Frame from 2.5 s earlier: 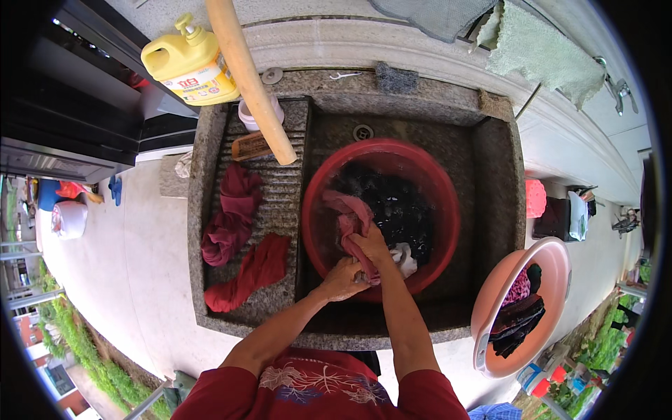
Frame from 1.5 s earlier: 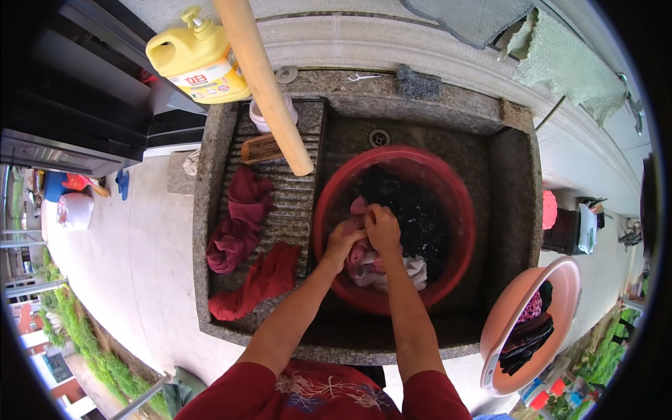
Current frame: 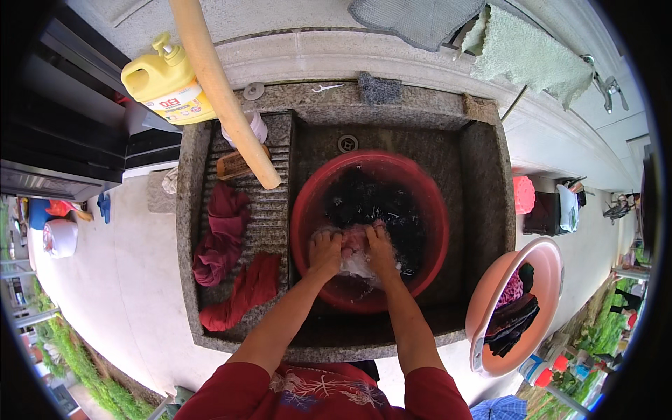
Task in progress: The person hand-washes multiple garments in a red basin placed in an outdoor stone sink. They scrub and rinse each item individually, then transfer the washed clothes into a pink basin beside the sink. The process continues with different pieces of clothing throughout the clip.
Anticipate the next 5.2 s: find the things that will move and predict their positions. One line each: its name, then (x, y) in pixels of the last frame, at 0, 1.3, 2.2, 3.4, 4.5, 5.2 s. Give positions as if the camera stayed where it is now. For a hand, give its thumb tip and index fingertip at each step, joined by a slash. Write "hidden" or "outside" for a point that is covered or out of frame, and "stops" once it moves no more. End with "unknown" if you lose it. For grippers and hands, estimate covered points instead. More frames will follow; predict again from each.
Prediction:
pink and white shirt: (355, 252) (352, 243) (357, 254) (355, 261) (361, 230) (385, 246)
left hand: (337, 248)/(339, 232) (331, 224)/(330, 221) (331, 237)/(341, 238) (345, 260)/(338, 248) (336, 262)/(342, 250) (352, 205)/(339, 196)
right hand: (375, 239)/(370, 226) (375, 227)/(383, 219) (328, 245)/(334, 253) (369, 250)/(371, 246) (367, 262)/(370, 253) (435, 229)/(436, 230)

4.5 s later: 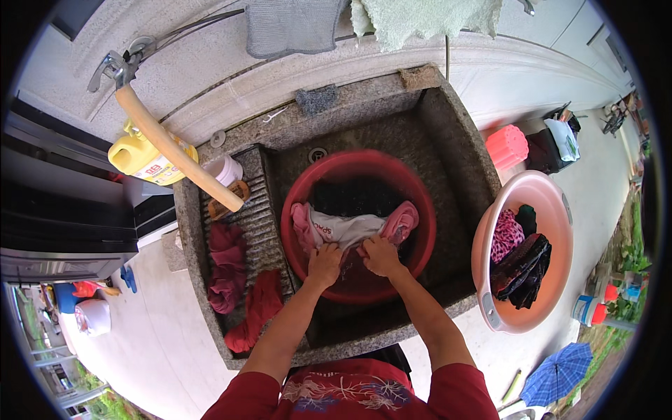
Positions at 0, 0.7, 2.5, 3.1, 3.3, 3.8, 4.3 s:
pink and white shirt: (352, 229) (350, 232) (348, 237) (350, 241) (345, 243) (326, 281) (302, 250)
left hand: (338, 265)/(340, 253) (308, 205)/(295, 202) (308, 225)/(301, 207) (347, 266)/(344, 241) (341, 264)/(336, 245) (322, 224)/(347, 238) (305, 222)/(324, 225)
right hand: (366, 256)/(367, 248) (390, 201)/(393, 201) (389, 209)/(392, 200) (357, 238)/(357, 231) (361, 234)/(361, 227) (318, 267)/(309, 252) (279, 309)/(257, 295)

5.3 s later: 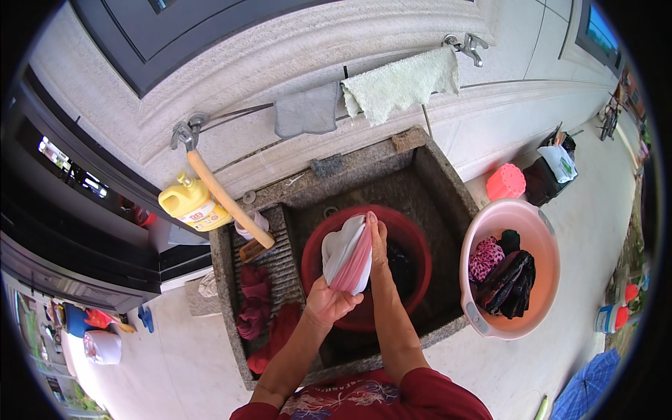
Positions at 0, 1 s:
pink and white shirt: (349, 255) (363, 268)
left hand: (331, 268)/(351, 260) (369, 310)/(348, 266)
right hand: (374, 217)/(368, 218) (360, 235)/(361, 225)

